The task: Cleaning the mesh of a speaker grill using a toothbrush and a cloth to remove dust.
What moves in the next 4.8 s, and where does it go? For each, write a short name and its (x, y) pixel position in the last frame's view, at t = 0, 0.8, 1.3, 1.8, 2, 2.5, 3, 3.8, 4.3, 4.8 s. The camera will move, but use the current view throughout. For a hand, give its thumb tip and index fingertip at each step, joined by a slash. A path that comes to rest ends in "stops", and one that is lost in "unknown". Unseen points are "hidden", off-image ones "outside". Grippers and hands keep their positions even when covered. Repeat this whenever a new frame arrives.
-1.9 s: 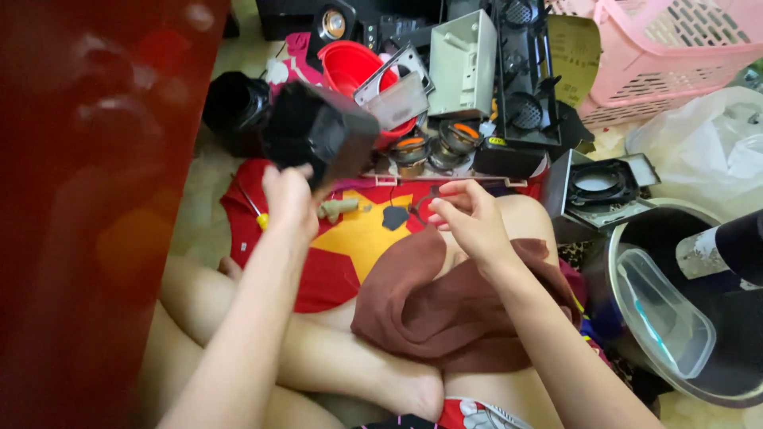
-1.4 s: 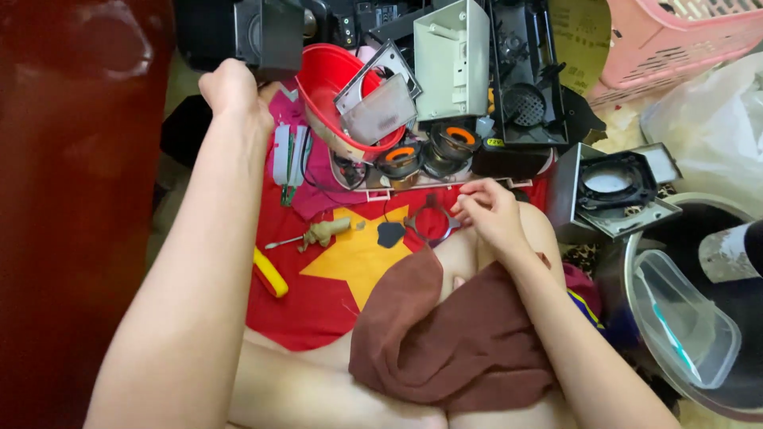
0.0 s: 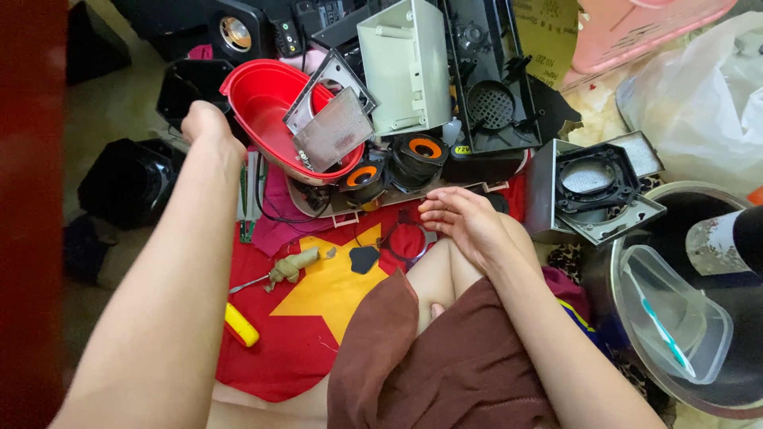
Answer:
black speaker box housing: (194, 98) (166, 140) stops
brown cloth: (435, 363) (435, 363) (435, 363) (435, 363) (435, 363) (424, 380) outside (448, 370) (467, 383) (467, 383)
small flat black piece: (364, 259) (364, 259) (354, 262) (317, 309) (314, 321) (328, 309) (236, 327) (302, 384) (299, 373) (335, 318)
left hand: (200, 109)/(202, 115) (328, 280)/(321, 262) (348, 263)/(348, 250) (320, 296)/(315, 291) (317, 302)/(315, 294) (331, 290)/(326, 282) (267, 286)/(275, 287) (316, 310)/(311, 296) (315, 304)/(314, 296) (338, 225)/(291, 221)
right hand: (440, 194)/(429, 193) (411, 198)/(409, 197) (411, 191)/(410, 191) (412, 221)/(408, 217) (387, 251)/(395, 251) (383, 270)/(387, 269) (396, 423)/(399, 375) (474, 361)/(479, 350) outside (492, 361)/(483, 356)

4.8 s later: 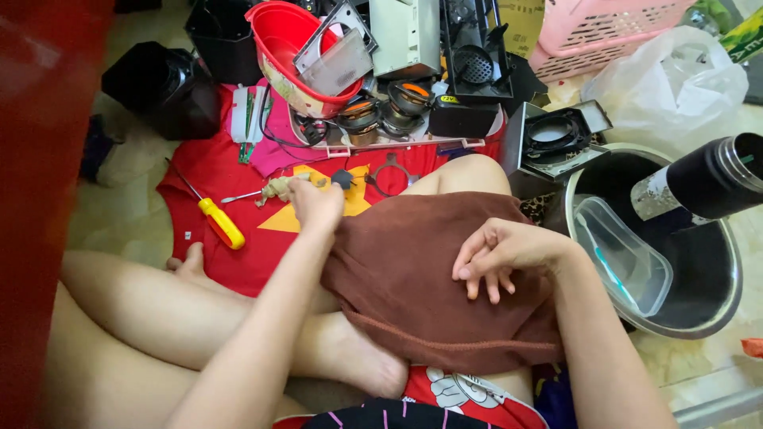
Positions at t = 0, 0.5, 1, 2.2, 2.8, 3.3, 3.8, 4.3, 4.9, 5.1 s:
long black speaker grill panel: (475, 48) (475, 48) (469, 22) (480, 17) (505, 20) (421, 55) (325, 149) (231, 184) (197, 231) (203, 228)
yellow-handled screwdriver: (212, 213) (212, 213) (212, 213) (212, 213) (212, 213) (212, 213) (209, 208) (200, 243) (204, 229) (228, 208)
left hand: (339, 187)/(297, 182) (396, 178)/(396, 173) (385, 177)/(386, 176) (391, 190)/(391, 186) (398, 196)/(398, 192) (334, 208)/(334, 201) (239, 226)/(229, 233) (256, 237)/(289, 263) (250, 235)/(263, 253) (260, 225)/(265, 242)
right hand: (465, 277)/(458, 278) (459, 152)/(448, 166) (478, 107)/(464, 128) (482, 121)/(464, 137) (494, 145)/(474, 158) (521, 177)/(522, 192) (476, 195)/(475, 210) (395, 178)/(407, 197) (345, 206)/(359, 218) (340, 213)/(360, 226)

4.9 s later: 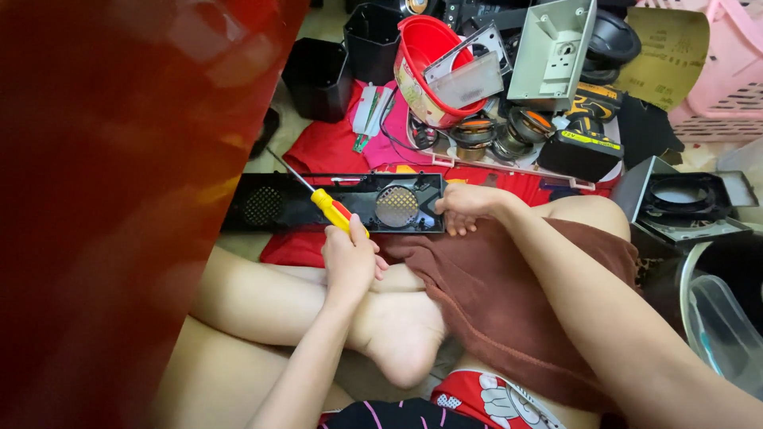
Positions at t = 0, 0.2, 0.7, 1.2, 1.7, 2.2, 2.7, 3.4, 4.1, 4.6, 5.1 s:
long black speaker grill panel: (330, 204) (324, 205) (321, 220) (331, 220) (332, 219) (337, 219) (340, 219) (339, 215) (324, 217) (328, 216) (334, 210)
yellow-handled screwdriver: (325, 203) (345, 188) (371, 177) (385, 168) stops
black octagonal speaker cover with round hole: (262, 129) (262, 129) (262, 129) (262, 129) (253, 136) (322, 66) (331, 68) (313, 66) stops
left hand: (354, 217)/(359, 236) (363, 210)/(360, 227) (345, 194)/(339, 180) (313, 150)/(299, 129) (251, 146)/(250, 148) (316, 86)/(314, 95) (334, 94)/(338, 82) (365, 131)/(364, 106) (361, 258)/(356, 186) (364, 261)/(359, 186) (375, 250)/(368, 174)
right hand: (435, 211)/(446, 225) (426, 216)/(443, 233) (425, 230)/(439, 250) (427, 231)/(441, 250) (433, 227)/(440, 242) (437, 228)/(442, 241) (437, 228)/(445, 242) (431, 226)/(444, 235) (409, 187)/(405, 172) (411, 181)/(410, 171) (468, 176)/(467, 161)

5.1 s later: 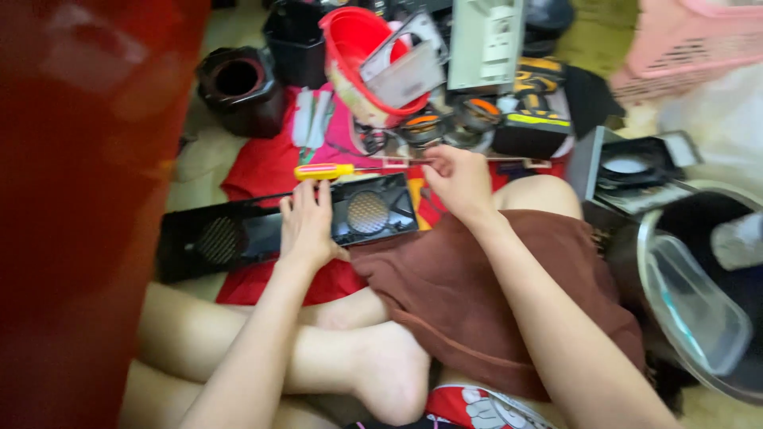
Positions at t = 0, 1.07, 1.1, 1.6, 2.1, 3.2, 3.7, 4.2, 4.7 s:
brown cloth: (495, 304) (495, 304) (495, 304) (495, 304) (495, 304) (495, 304) (495, 304) (511, 295) (491, 298)
long black speaker grill panel: (292, 226) (309, 224) stops
teal and white toothbrush: (684, 324) (669, 301) (669, 301) (689, 298) (742, 266) (541, 156) (398, 179) (421, 207) (412, 196)
left hand: (342, 261)/(324, 182) (611, 295)/(624, 276) (611, 295)/(622, 278) (618, 294)/(626, 277) (613, 293)/(619, 278) (450, 256)/(410, 237) (414, 245)/(381, 250) (407, 243)/(402, 248) (400, 268)/(380, 265)
right hand: (428, 173)/(426, 158) (694, 358)/(725, 360) (697, 361)/(726, 361) (732, 346)/(745, 354) (751, 264)/(746, 261) (552, 155)/(548, 152) (428, 153)/(417, 185) (452, 195)/(470, 166) (466, 215)/(469, 201)

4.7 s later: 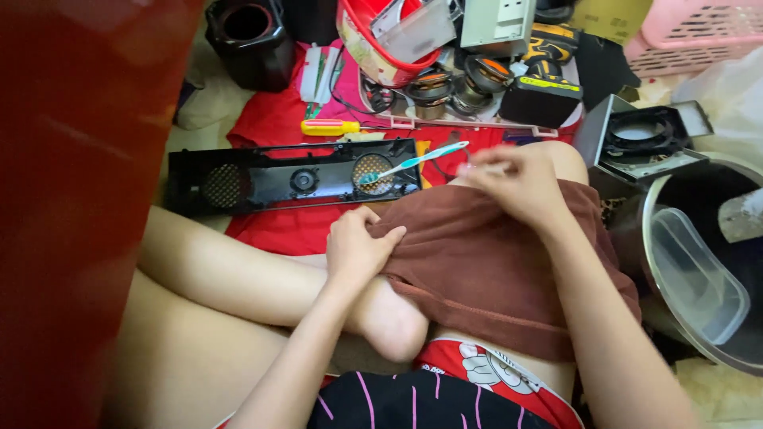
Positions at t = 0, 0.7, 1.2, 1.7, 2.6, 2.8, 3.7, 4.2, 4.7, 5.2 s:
teal and white toothbrush: (414, 161) (397, 164) (410, 173) (419, 158) (405, 167) (403, 170) (419, 172) (417, 182) (421, 167) (414, 185)
left hand: (399, 232)/(379, 230) (347, 187)/(362, 204) (357, 195)/(360, 217) (358, 191)/(354, 209) (356, 193)/(359, 217) (357, 193)/(358, 217) (355, 194)/(356, 219) (351, 196)/(352, 217) (350, 200)/(351, 219) (350, 201)/(350, 223)
right hand: (468, 181)/(472, 167) (430, 160)/(428, 159) (429, 171)/(430, 166) (438, 158)/(441, 153) (428, 167)/(432, 160) (427, 172)/(430, 163) (444, 174)/(443, 167) (436, 180)/(436, 174) (439, 167)/(441, 163) (431, 180)/(433, 172)

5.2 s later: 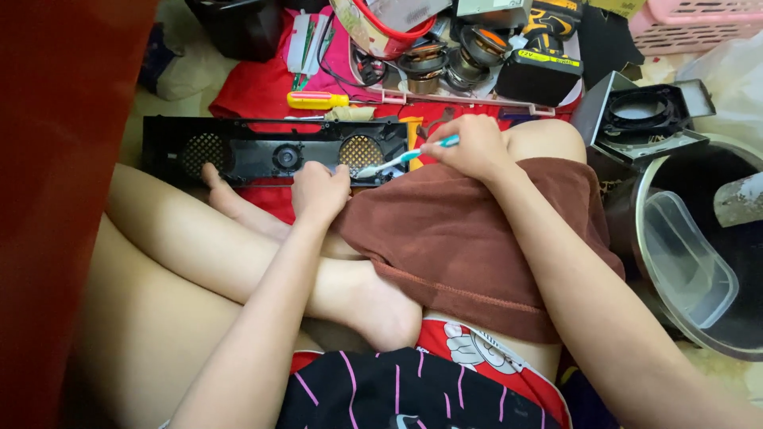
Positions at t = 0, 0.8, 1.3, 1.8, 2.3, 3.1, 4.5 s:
teal and white toothbrush: (409, 156) (414, 147) (412, 149) (415, 148) (422, 141) (412, 158) (419, 157)
right hand: (427, 151)/(429, 143) (428, 139)/(434, 135) (428, 143)/(435, 139) (431, 144)/(438, 140) (439, 137)/(447, 131) (426, 149)/(435, 144) (436, 145)/(444, 142)

